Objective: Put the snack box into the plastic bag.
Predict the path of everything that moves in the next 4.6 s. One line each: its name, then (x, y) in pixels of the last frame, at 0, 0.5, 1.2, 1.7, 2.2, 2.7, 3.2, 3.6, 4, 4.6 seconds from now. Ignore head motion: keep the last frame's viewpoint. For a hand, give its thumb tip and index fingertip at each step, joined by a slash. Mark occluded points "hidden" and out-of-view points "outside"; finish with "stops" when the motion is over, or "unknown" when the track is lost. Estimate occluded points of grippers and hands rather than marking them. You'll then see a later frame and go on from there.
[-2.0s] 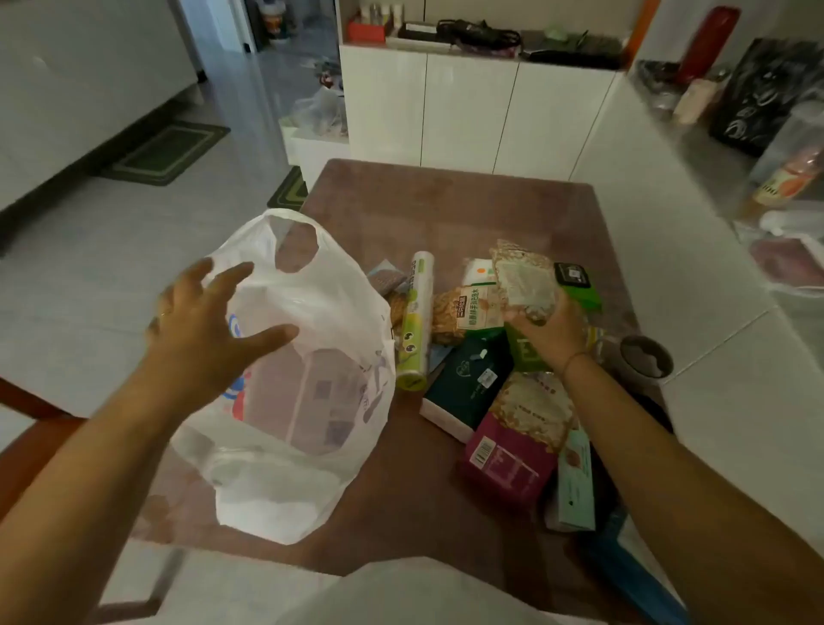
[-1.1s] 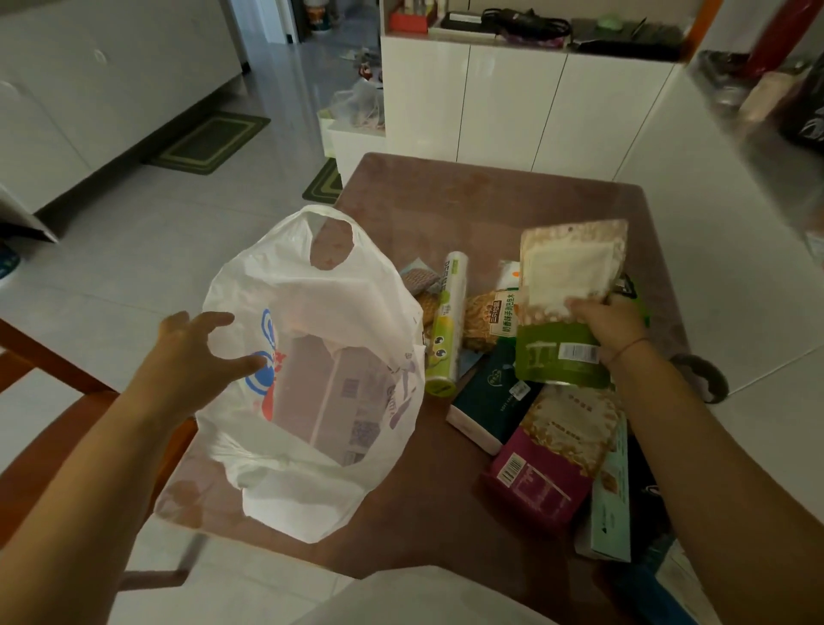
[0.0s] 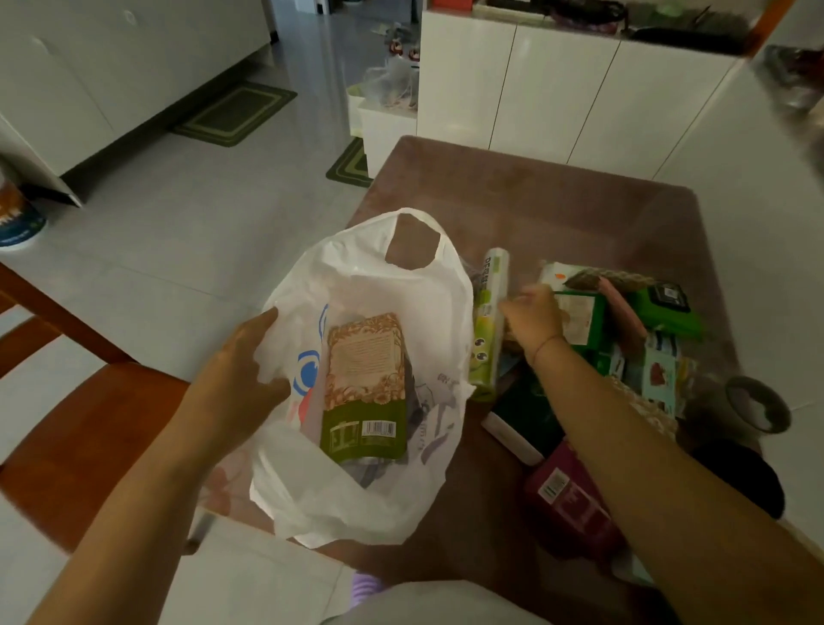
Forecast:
white and lime roll of plastic bags: (489, 323) (503, 321) (361, 410) (338, 369) (333, 376) stops
dark green tissue pack: (525, 415) (525, 415) (525, 415) (525, 415) (525, 415) (524, 404) (527, 393) (383, 354) (353, 385) (391, 370)
bright green and beige snack pouch: (570, 322) (570, 322) (570, 322) (570, 322) (570, 322) (570, 322) (570, 322) (570, 322) (570, 322) (537, 320)
left hand: (303, 379)/(279, 317) (305, 382)/(284, 309) (299, 389)/(281, 315) (296, 377)/(280, 306) (300, 388)/(284, 315) (304, 389)/(283, 314) (298, 387)/(280, 315) (296, 388)/(278, 315) stops
right hand: (504, 294)/(509, 287) (491, 313)/(501, 314) (352, 379)/(354, 391) (318, 404)/(334, 394) (529, 388)/(595, 368) (485, 390)/(548, 368) (502, 374)/(521, 371) (372, 331)/(379, 315) (370, 357)/(380, 336) (536, 351)/(556, 299)

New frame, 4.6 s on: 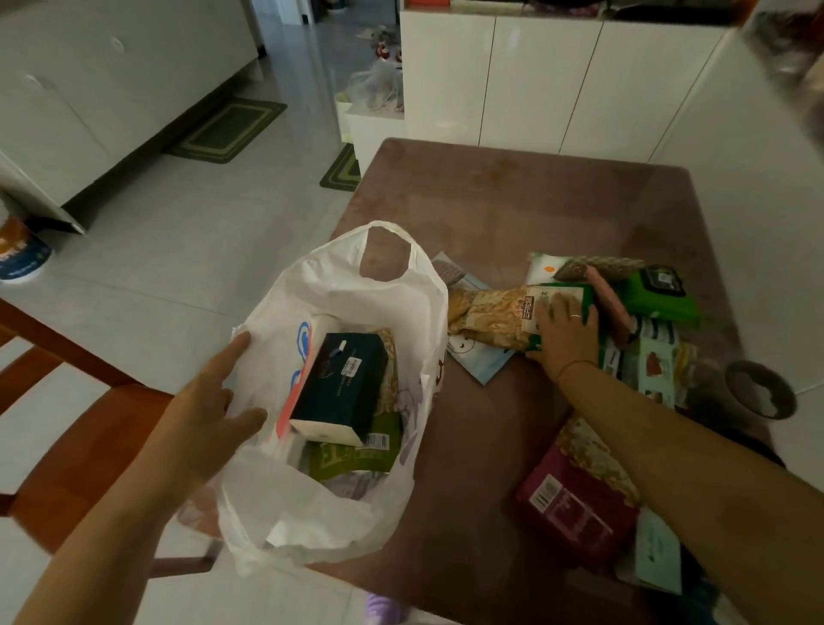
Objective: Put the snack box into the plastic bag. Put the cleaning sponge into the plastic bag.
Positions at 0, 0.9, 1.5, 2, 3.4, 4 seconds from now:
white plastic shopping bag: (332, 397) (340, 397) (335, 398) (338, 399) (353, 401) (351, 401)
bright green and beige snack pouch: (524, 317) (564, 255) (303, 420) (314, 425) (317, 407) (317, 407)
pink and brown scouring sponges: (605, 289) (605, 289) (605, 289) (605, 289) (515, 250) (391, 416)
left hand: (268, 411)/(247, 336) (278, 408)/(257, 330) (279, 396)/(246, 318) (288, 401)/(255, 321) (310, 390)/(279, 312) (304, 390)/(274, 309)
right hand: (527, 349)/(543, 293) (586, 290)/(570, 292) (332, 425)/(352, 403) (330, 428)/(349, 430) (514, 242)/(516, 237) (457, 324)/(462, 319)

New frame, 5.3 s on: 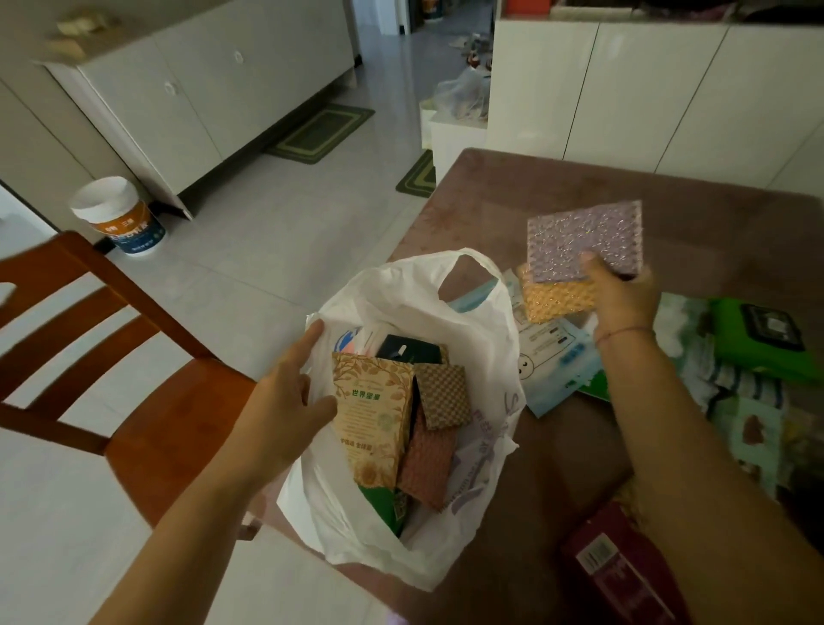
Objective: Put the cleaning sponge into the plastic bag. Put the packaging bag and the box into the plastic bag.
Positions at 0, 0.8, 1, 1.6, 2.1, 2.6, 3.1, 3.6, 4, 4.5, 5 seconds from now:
white plastic shopping bag: (403, 415) (384, 419) (394, 418) (408, 414) (409, 418) (399, 423) (399, 414) (405, 419) (403, 425) (400, 426) (390, 439)
purple and orange scouring sponges: (581, 258) (371, 481) (371, 481) (371, 481) (371, 481) (371, 481) hidden hidden hidden hidden hidden
light blue and white packet: (547, 354) (547, 354) (547, 354) (532, 346) (545, 348) (608, 349) (346, 440) (391, 477) (513, 464) stops
magenta and beige snack pouch: (624, 561) (624, 561) (624, 561) (624, 561) (624, 561) (624, 561) (624, 561) (624, 561) (669, 557) (563, 535) (398, 437)
left hand: (350, 398)/(328, 319) (320, 391)/(297, 312) (331, 396)/(311, 314) (352, 403)/(333, 320) (352, 407)/(336, 327) (354, 403)/(335, 322) (343, 411)/(328, 324) (358, 410)/(348, 326) (369, 418)/(364, 331) (359, 418)/(349, 330) (347, 414)/(332, 327)
right hand: (579, 251)/(598, 251) (420, 390)/(442, 367) (537, 349)/(561, 335) (511, 349)/(553, 319) (521, 348)/(544, 337) (579, 325)/(591, 313) (323, 435)/(351, 399) (410, 451)/(428, 393) (634, 514)/(746, 536) (590, 493)/(601, 519) (425, 384)/(432, 388)

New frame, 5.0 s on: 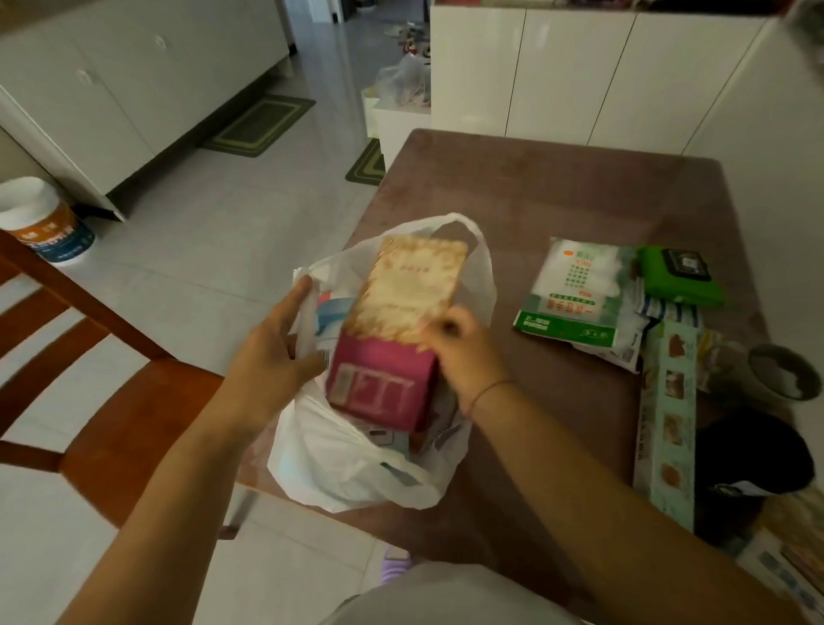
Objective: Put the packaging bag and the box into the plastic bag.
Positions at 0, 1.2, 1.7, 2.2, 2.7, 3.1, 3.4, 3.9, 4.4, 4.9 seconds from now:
white plastic shopping bag: (380, 374) (412, 339) (443, 321) (445, 321) (456, 316) (458, 320) (467, 324) (465, 309) (468, 309) (455, 321)
magenta and beige snack pouch: (398, 332) (434, 343) stops
long mint green box: (669, 423) (669, 423) (669, 423) (669, 427) (641, 135) (498, 321) (518, 328) (511, 318) stops
left hand: (338, 356)/(316, 278) (350, 343)/(330, 265) (386, 338)/(357, 258) (390, 340)/(365, 266) (401, 335)/(377, 253) (404, 334)/(379, 255) (407, 330)/(383, 249) (390, 321)/(372, 241) (399, 312)/(353, 238) (411, 294)/(392, 265)
right hand: (406, 325)/(412, 329) (484, 279)/(470, 267) (602, 332)/(656, 321) (634, 400)/(686, 374) (578, 126)/(696, 15) (463, 302)/(485, 246) (481, 299)/(508, 263) (565, 239)/(569, 274) (616, 246)/(584, 265) (629, 267)/(690, 253)

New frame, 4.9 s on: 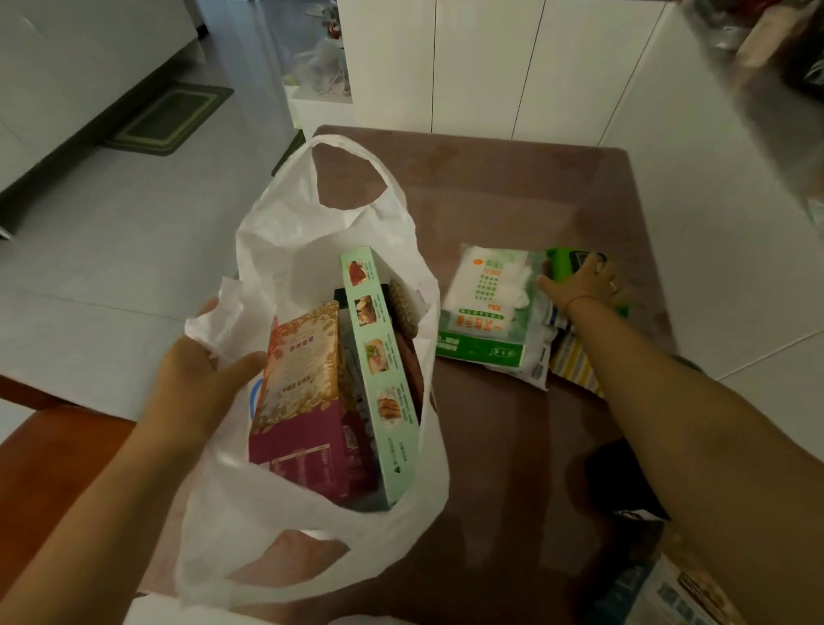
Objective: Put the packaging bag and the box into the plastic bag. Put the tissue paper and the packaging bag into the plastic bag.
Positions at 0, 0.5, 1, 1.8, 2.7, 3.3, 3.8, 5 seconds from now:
bright green wet wipes pack: (582, 277) (579, 263) (326, 251) (277, 378) stops
white and green disposable gloves packet: (491, 305) (491, 305) (491, 305) (491, 303) (499, 247) (314, 325) (330, 316) (336, 337)
flat white printed packet: (537, 341) (537, 341) (537, 341) (537, 341) (537, 341) (537, 341) (537, 341) (501, 316)
left hand: (266, 352)/(245, 315) (262, 333)/(261, 341) (214, 313)/(240, 337) (209, 320)/(236, 335) (213, 316)/(243, 332) (211, 316)/(253, 346) (219, 311)/(256, 339) (228, 319)/(256, 331)
right hand: (536, 276)/(595, 257) (549, 265)/(601, 245) (320, 276)/(367, 180) (476, 322)/(527, 304) (505, 254)/(506, 239) (333, 309)/(342, 300) (284, 378)/(301, 301) (515, 328)/(535, 327)

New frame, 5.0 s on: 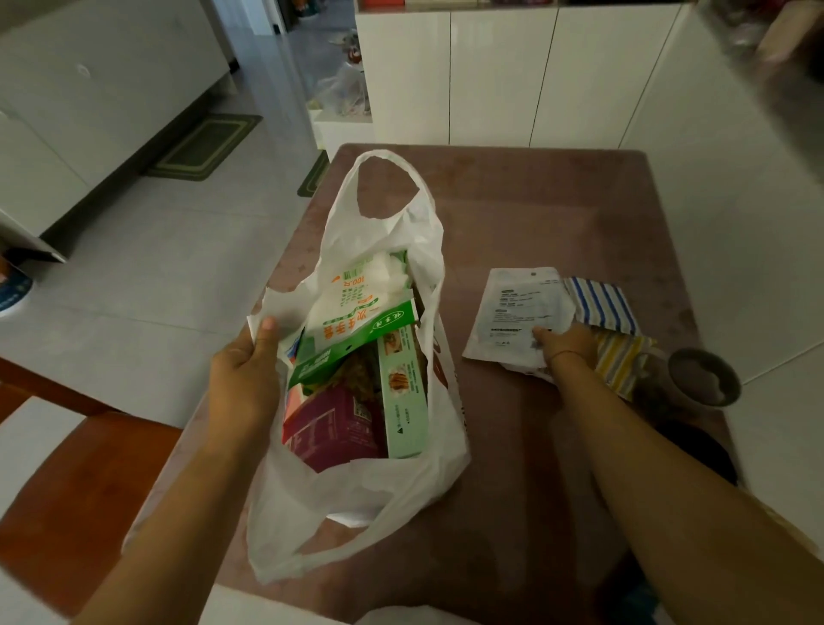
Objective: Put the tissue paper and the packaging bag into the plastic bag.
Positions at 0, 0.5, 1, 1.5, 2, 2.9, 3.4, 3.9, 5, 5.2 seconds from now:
flat white printed packet: (519, 316) (555, 266) (299, 371) (311, 366) (321, 380) stops
small plump white packet: (530, 371) (530, 371) (530, 371) (530, 371) (540, 337) (403, 243) (296, 372) stops
blue and white striped sponge: (601, 305) (601, 305) (601, 305) (601, 305) (601, 305) (601, 305) (601, 305) (614, 314) (515, 346) (507, 346)
yellow striped sponge: (619, 361) (619, 361) (619, 361) (619, 361) (619, 361) (619, 361) (619, 361) (635, 361) (489, 399) (510, 408)
left hand: (264, 317)/(288, 328) (251, 314)/(278, 326) (239, 306)/(272, 318) (254, 305)/(288, 323) (270, 306)/(291, 315) (230, 304)/(261, 309) (240, 299)/(269, 314) (265, 301)/(296, 312) (259, 309)/(290, 309) (257, 310)/(287, 307)
right hand: (533, 328)/(554, 327) (597, 274)/(587, 272) (334, 379)/(334, 353) (308, 417)/(306, 356) (540, 331)/(578, 338) (416, 243)/(408, 254) (357, 319)/(355, 303) (536, 360)/(591, 305) (475, 374)/(508, 334) (509, 348)/(550, 328)

